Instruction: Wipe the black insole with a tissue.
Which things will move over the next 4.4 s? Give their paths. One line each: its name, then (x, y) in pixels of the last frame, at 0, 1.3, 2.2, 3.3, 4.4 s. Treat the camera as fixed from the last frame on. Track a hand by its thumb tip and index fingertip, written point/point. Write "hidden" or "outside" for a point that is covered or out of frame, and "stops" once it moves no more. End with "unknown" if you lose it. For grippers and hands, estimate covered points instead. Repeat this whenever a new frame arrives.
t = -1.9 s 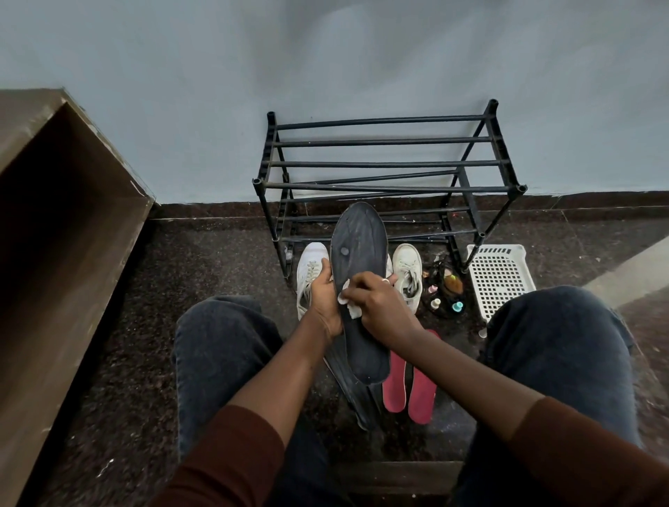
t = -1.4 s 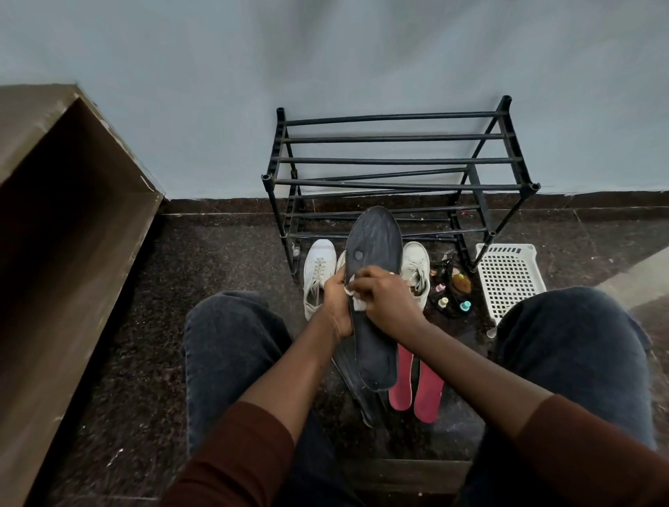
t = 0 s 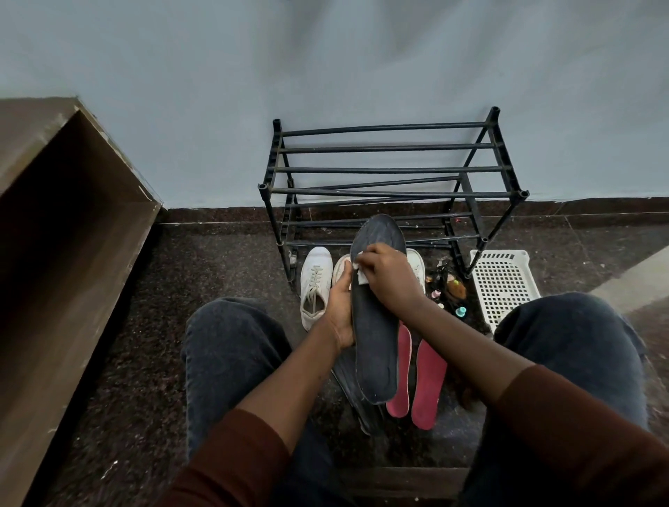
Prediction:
black insole: (375, 308) (372, 315) (362, 302) (367, 266) (342, 254)
crumpled white tissue: (361, 269) (359, 295) (350, 307) (356, 259) (358, 300)
left hand: (355, 263)/(395, 279) (343, 263)/(385, 282) (325, 260)/(363, 268) (343, 261)/(384, 268) (316, 258)/(364, 257)
right hand: (362, 265)/(356, 263) (363, 289)/(361, 277) (355, 303)/(350, 292) (364, 255)/(363, 246) (367, 298)/(366, 288)

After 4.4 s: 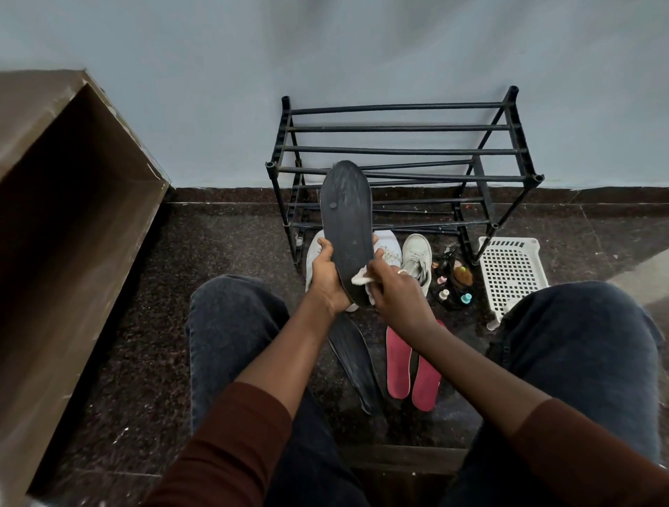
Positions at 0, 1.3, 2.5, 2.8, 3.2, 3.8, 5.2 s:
black insole: (349, 234) (365, 240) (374, 237) (383, 251) (373, 263) (360, 261) (364, 260)
crumpled white tissue: (364, 280) (371, 263) (366, 270) (367, 276) (360, 285) (359, 296) (377, 266)
left hand: (323, 237)/(371, 239) (332, 239)/(381, 245) (344, 236)/(389, 249) (352, 248)/(394, 261) (340, 262)/(383, 272) (329, 263)/(378, 268) (341, 266)/(381, 270)
right hand: (373, 279)/(372, 269) (381, 262)/(380, 251) (372, 268)/(372, 250) (375, 275)/(373, 254) (364, 281)/(363, 257) (366, 295)/(361, 272) (387, 267)/(381, 257)

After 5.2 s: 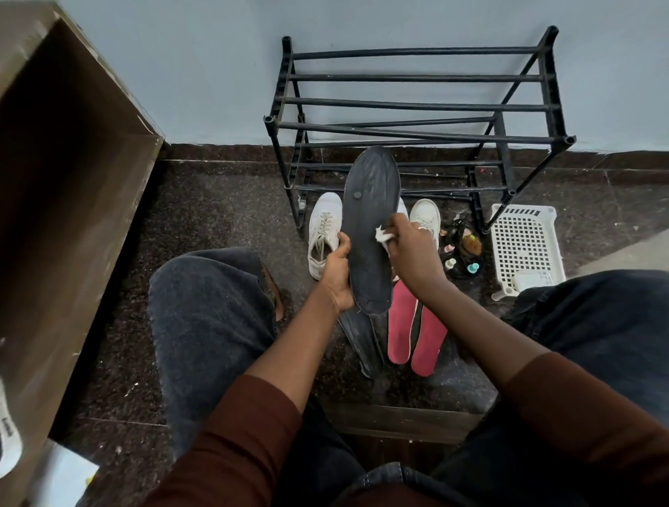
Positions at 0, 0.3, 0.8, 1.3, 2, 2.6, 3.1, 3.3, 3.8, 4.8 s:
black insole: (370, 230) (371, 234) (381, 239) (377, 232) (383, 237) (387, 239) (388, 247) (391, 249) (380, 269) (387, 267)
crumpled white tissue: (384, 236) (378, 261) (386, 236) (379, 274) (366, 282) (366, 276) (382, 233) (389, 242) (382, 264) (425, 222)
left hand: (345, 235)/(388, 241) (347, 239)/(391, 245) (356, 239)/(398, 247) (349, 237)/(396, 246) (344, 231)/(391, 248) (352, 238)/(398, 256) (361, 243)/(401, 252) (366, 242)/(404, 250) (354, 229)/(393, 239) (371, 227)/(408, 225)
right hand: (393, 237)/(387, 226) (391, 262)/(380, 249) (398, 235)/(394, 226) (391, 274)/(378, 258) (377, 282)/(370, 263) (374, 276)/(369, 261) (394, 235)/(391, 222) (398, 245)/(396, 231) (385, 266)/(386, 248) (433, 218)/(422, 209)

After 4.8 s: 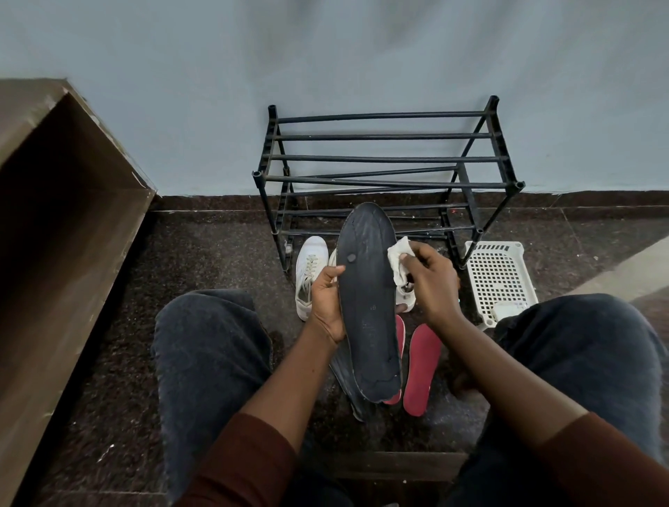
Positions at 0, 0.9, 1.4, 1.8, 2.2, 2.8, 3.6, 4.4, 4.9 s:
black insole: (369, 302) (369, 312) (375, 316) (371, 318) (375, 319) (372, 318) (372, 316) (371, 311) (363, 305)
crumpled white tissue: (399, 259) (345, 288) (356, 263) (351, 313) (378, 257) (371, 283) (381, 268) (387, 263) (376, 317)
left hand: (352, 266)/(385, 263) (341, 263)/(372, 271) (355, 271)/(387, 280) (342, 273)/(381, 283) (348, 262)/(391, 276) (348, 264)/(388, 277) (348, 263)/(387, 275) (340, 259)/(385, 272) (328, 260)/(373, 269)
right hand: (406, 255)/(396, 248) (354, 294)/(343, 290) (365, 267)/(357, 265) (361, 322)/(354, 322) (386, 255)/(383, 249) (380, 281)/(373, 266) (385, 264)/(384, 256) (396, 262)/(390, 249) (388, 316)/(379, 307)

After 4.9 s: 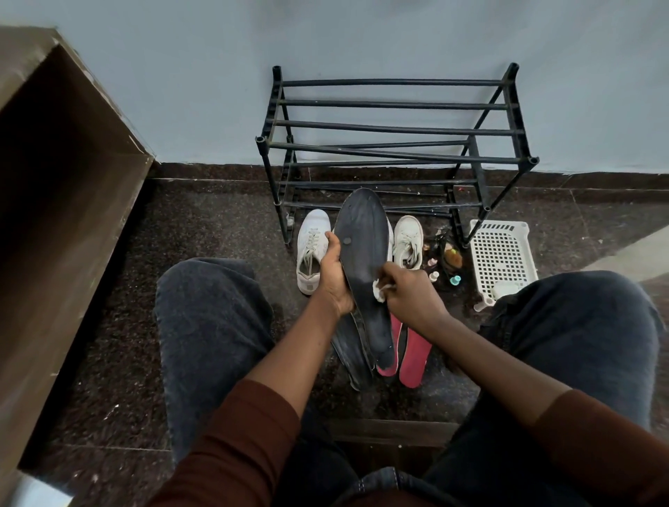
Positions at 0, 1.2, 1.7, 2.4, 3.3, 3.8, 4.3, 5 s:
black insole: (367, 278) (366, 293) (373, 290) (376, 306) (383, 318) stops
crumpled white tissue: (379, 290) (376, 261) (368, 242) (373, 243) (375, 234) (371, 237) (359, 243) (351, 254)
left hand: (333, 231)/(378, 242) (351, 227)/(381, 238) (336, 223)/(379, 230) (347, 235)/(385, 249) (362, 237)/(395, 255) (359, 238)/(394, 250) (364, 241)/(391, 251) (347, 231)/(390, 253)
right hand: (391, 289)/(382, 280) (384, 265)/(379, 249) (376, 238)/(377, 231) (382, 243)/(381, 235) (381, 234)/(389, 214) (376, 239)/(374, 227) (365, 237)/(369, 246) (358, 257)/(357, 257)

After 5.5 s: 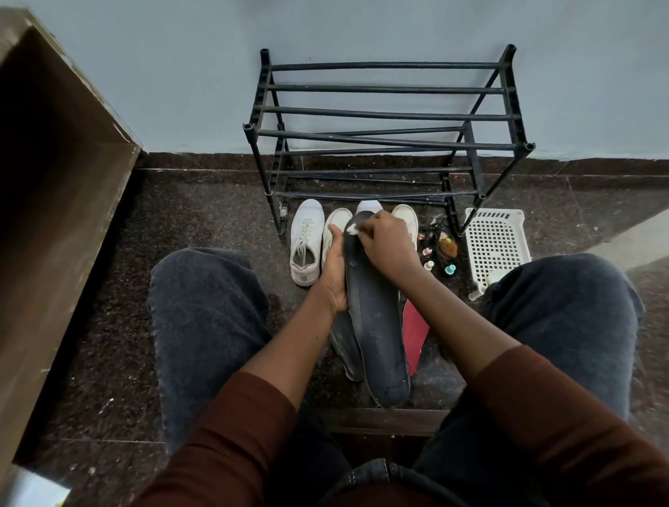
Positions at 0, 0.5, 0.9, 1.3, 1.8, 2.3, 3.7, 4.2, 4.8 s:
crumpled white tissue: (353, 229) (358, 216) (342, 241) (361, 211) (353, 248) (360, 227) (369, 220) (370, 255) (367, 236)
left hand: (335, 222)/(385, 239) (346, 222)/(389, 239) (325, 218)/(377, 237) (349, 224)/(383, 237) (330, 225)/(380, 242) (334, 226)/(380, 237) (345, 230)/(381, 241) (335, 238)/(379, 247) (349, 239)/(380, 252)
right hand: (363, 228)/(358, 226) (366, 221)/(366, 228) (355, 248)/(342, 243) (359, 225)/(359, 210) (370, 270)/(361, 272) (368, 246)/(364, 251) (382, 227)/(380, 228) (382, 256)/(380, 254) (381, 235)/(379, 237)

